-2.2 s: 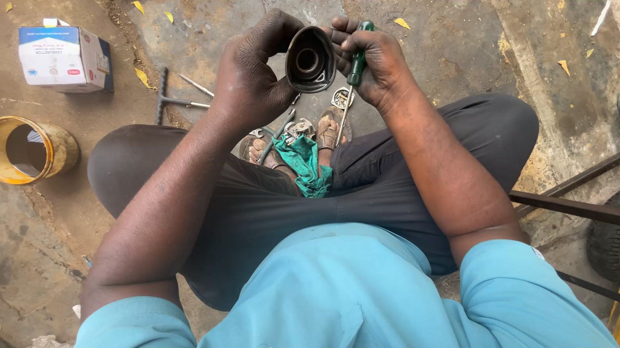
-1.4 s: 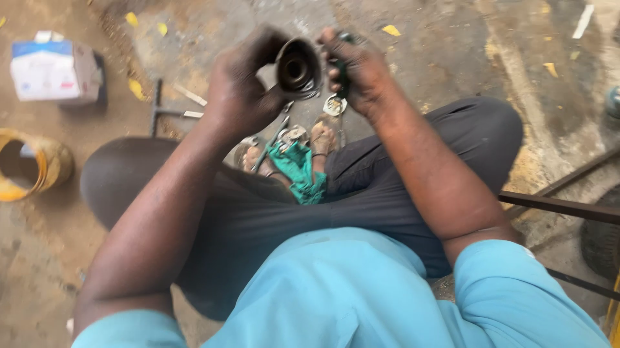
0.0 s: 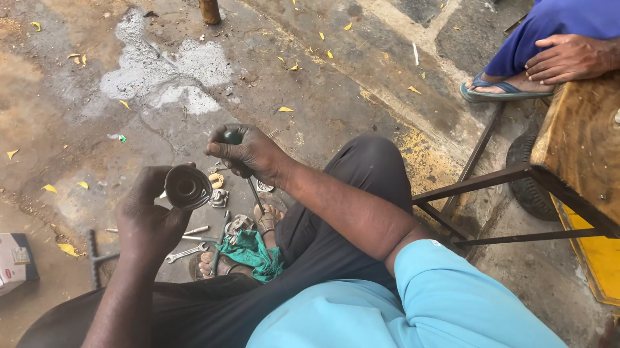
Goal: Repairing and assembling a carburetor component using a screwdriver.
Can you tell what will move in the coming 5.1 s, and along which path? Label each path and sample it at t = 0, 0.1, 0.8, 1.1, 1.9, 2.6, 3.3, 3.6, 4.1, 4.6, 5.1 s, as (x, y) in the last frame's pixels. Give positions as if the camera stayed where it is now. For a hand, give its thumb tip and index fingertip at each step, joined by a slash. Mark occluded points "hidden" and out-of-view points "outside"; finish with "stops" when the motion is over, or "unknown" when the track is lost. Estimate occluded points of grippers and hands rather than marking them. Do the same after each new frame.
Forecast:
black carburetor diaphragm slide: (187, 187) (187, 188) (176, 195) (174, 199) (173, 198) (174, 200) (169, 191) (198, 167) (199, 172) (197, 168) (176, 159)
green-handled screwdriver: (245, 172) (247, 172) (239, 167) (237, 169) (229, 173) (222, 169) (219, 159) (252, 144) (231, 174) (229, 172) (251, 127)
small orange needle retainer: hidden hidden hidden hidden (182, 176) hidden hidden (213, 147) hidden hidden hidden
left hand: (197, 190)/(181, 175) (196, 190)/(182, 174) (182, 203)/(167, 185) (180, 206)/(165, 188) (181, 204)/(162, 188) (181, 207)/(163, 190) (184, 194)/(164, 179) (198, 174)/(180, 150) (204, 172)/(189, 152) (206, 169)/(187, 151) (184, 155)/(162, 143)
right hand: (211, 148)/(211, 149) (210, 147)/(211, 145) (198, 150)/(192, 143) (196, 152)/(190, 148) (190, 188)/(183, 174) (184, 182)/(175, 169) (190, 169)/(181, 157) (220, 156)/(217, 144) (199, 178)/(200, 166) (197, 176)/(201, 165) (253, 135)/(235, 116)

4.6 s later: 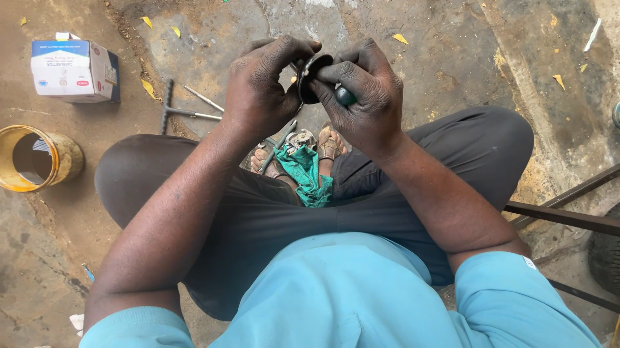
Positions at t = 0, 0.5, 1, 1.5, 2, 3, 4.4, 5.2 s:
black carburetor diaphragm slide: (312, 77) (296, 56) (292, 58) (295, 65) (298, 66) (300, 67) (304, 74) (308, 74)
green-handled screwdriver: (344, 97) (399, 55) (377, 106) (347, 106) (347, 100) (346, 104) (358, 108) (357, 107)
left hand: (316, 83)/(311, 53) (304, 57)/(292, 32) (300, 61)/(283, 34) (302, 64)/(289, 36) (303, 70)/(292, 42) (303, 72)/(289, 44) (313, 78)/(299, 51) (312, 79)/(298, 52)
right hand: (309, 86)/(321, 76) (392, 66)/(395, 32) (409, 136)/(464, 122) (360, 136)/(390, 123) (362, 131)/(391, 117) (361, 133)/(389, 117) (380, 138)/(411, 124) (374, 132)/(400, 118)

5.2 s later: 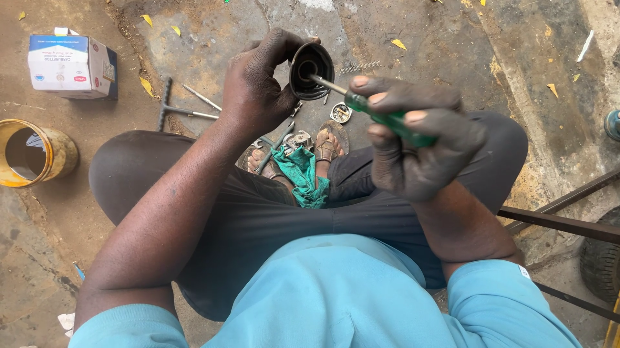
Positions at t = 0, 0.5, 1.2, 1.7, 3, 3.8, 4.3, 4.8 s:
black carburetor diaphragm slide: (311, 72) (306, 66) (331, 111) (345, 111) (361, 119) (320, 89) (277, 96) (268, 107)
green-handled screwdriver: (360, 102) (455, 99) (353, 123) (344, 147) (345, 152) (373, 76) (329, 79) (369, 98)
left hand: (316, 77)/(302, 49) (319, 68)/(305, 48) (339, 118)/(337, 81) (337, 116)/(331, 85) (329, 125)/(333, 88) (315, 98)/(309, 69) (285, 111)/(280, 78) (277, 117)/(271, 90)
right hand: (377, 128)/(403, 114) (510, 105)/(557, 91) (337, 97)/(322, 76) (347, 92)/(333, 82) (361, 91)/(345, 89) (381, 55)/(394, 35) (314, 76)/(313, 67) (379, 54)/(370, 15)

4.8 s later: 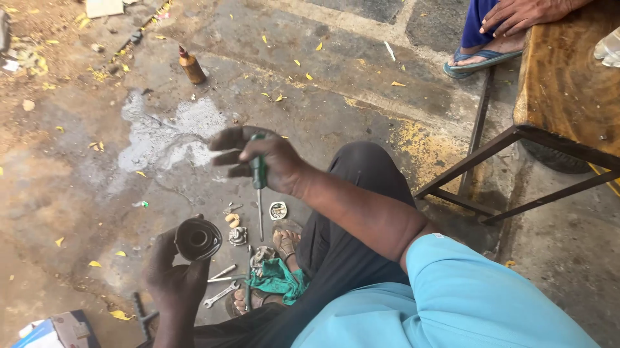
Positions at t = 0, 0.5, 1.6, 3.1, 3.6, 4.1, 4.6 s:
black carburetor diaphragm slide: (198, 239) (191, 235) (193, 241) (183, 234) (174, 208) (226, 193) (215, 191)
green-handled screwdriver: (260, 184) (383, 156) (376, 169) (218, 222) (235, 207) (248, 222) (242, 214)
left hand: (210, 240)/(192, 226) (206, 239)/(188, 225) (204, 245)/(187, 232) (147, 224)/(172, 204) (181, 228)/(184, 223) (178, 230)/(184, 201) (174, 222)/(193, 195)
right hand: (243, 155)/(219, 139) (423, 120)/(419, 57) (416, 146)/(412, 83) (192, 234)/(184, 215) (200, 188)/(191, 190) (219, 171)/(200, 183) (204, 168)/(205, 184)

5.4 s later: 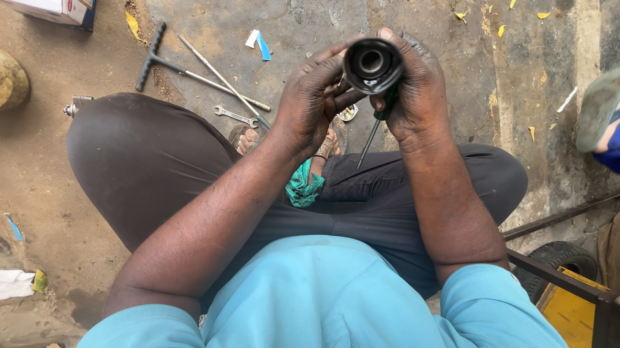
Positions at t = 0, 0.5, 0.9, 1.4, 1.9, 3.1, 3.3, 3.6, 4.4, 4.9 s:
black carburetor diaphragm slide: (372, 65) (365, 72) (323, 53) (322, 52) (332, 58) (327, 53) (330, 55) (333, 60) (332, 60) (338, 57)
green-handled screwdriver: (382, 112) (387, 107) (398, 81) (373, 92) (371, 84) (425, 73) (400, 94) (390, 82) (377, 96) (373, 88)
small orange needle retainer: (326, 104) (328, 106) (314, 91) (314, 91) (317, 94) (311, 91) (313, 95) (316, 98) stops
thin brass jet needle: hidden hidden hidden hidden hidden (372, 49) (347, 65) (345, 52) stops
left hand: (340, 54)/(356, 44) (339, 47)/(356, 71) (299, 24)/(335, 40) (296, 25)/(340, 35) (306, 29)/(336, 48) (298, 28)/(334, 31) (297, 33)/(334, 38) (304, 36)/(341, 48) (304, 40)/(333, 54) (311, 43)/(339, 54)
right hand: (391, 33)/(382, 50) (376, 40)/(377, 51) (362, 70)/(369, 63) (328, 88)/(337, 72) (329, 79)/(346, 56) (392, 61)/(391, 63) (373, 77)/(370, 80) (358, 65)/(366, 55) (353, 80)/(353, 72) (352, 62)/(356, 51)

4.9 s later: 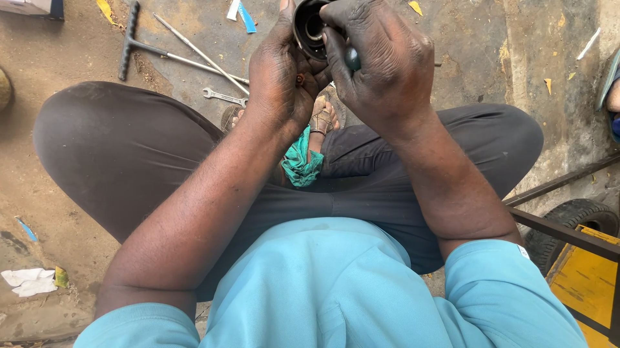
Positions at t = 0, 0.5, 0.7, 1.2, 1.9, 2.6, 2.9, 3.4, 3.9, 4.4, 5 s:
black carburetor diaphragm slide: (319, 27) (317, 25) (315, 25) (316, 25) (314, 28) (308, 31) (307, 31) (310, 31) (304, 26) (318, 35) (329, 40)
green-handled screwdriver: (356, 60) (360, 64) (360, 64) (359, 63) (353, 55) (342, 52) (339, 55) (340, 53) (360, 48) (513, 70) (408, 66)
left hand: (285, 14)/(319, 23) (285, 15)/(317, 21) (282, 11)/(317, 23) (280, 11)/(315, 21) (283, 15)/(317, 25) (281, 13)/(308, 23) (282, 10)/(305, 21) (288, 14)/(306, 26) (281, 18)/(318, 23) (286, 21)/(330, 20) (292, 15)/(333, 28)
right hand: (330, 31)/(331, 18) (330, 33)/(325, 24) (326, 32)/(324, 28) (332, 37)/(324, 27) (323, 31)/(326, 25) (328, 39)/(334, 16) (324, 43)/(329, 19) (325, 40)/(330, 22) (333, 31)/(334, 25) (585, 120)/(613, 89) (436, 82)/(509, 65)

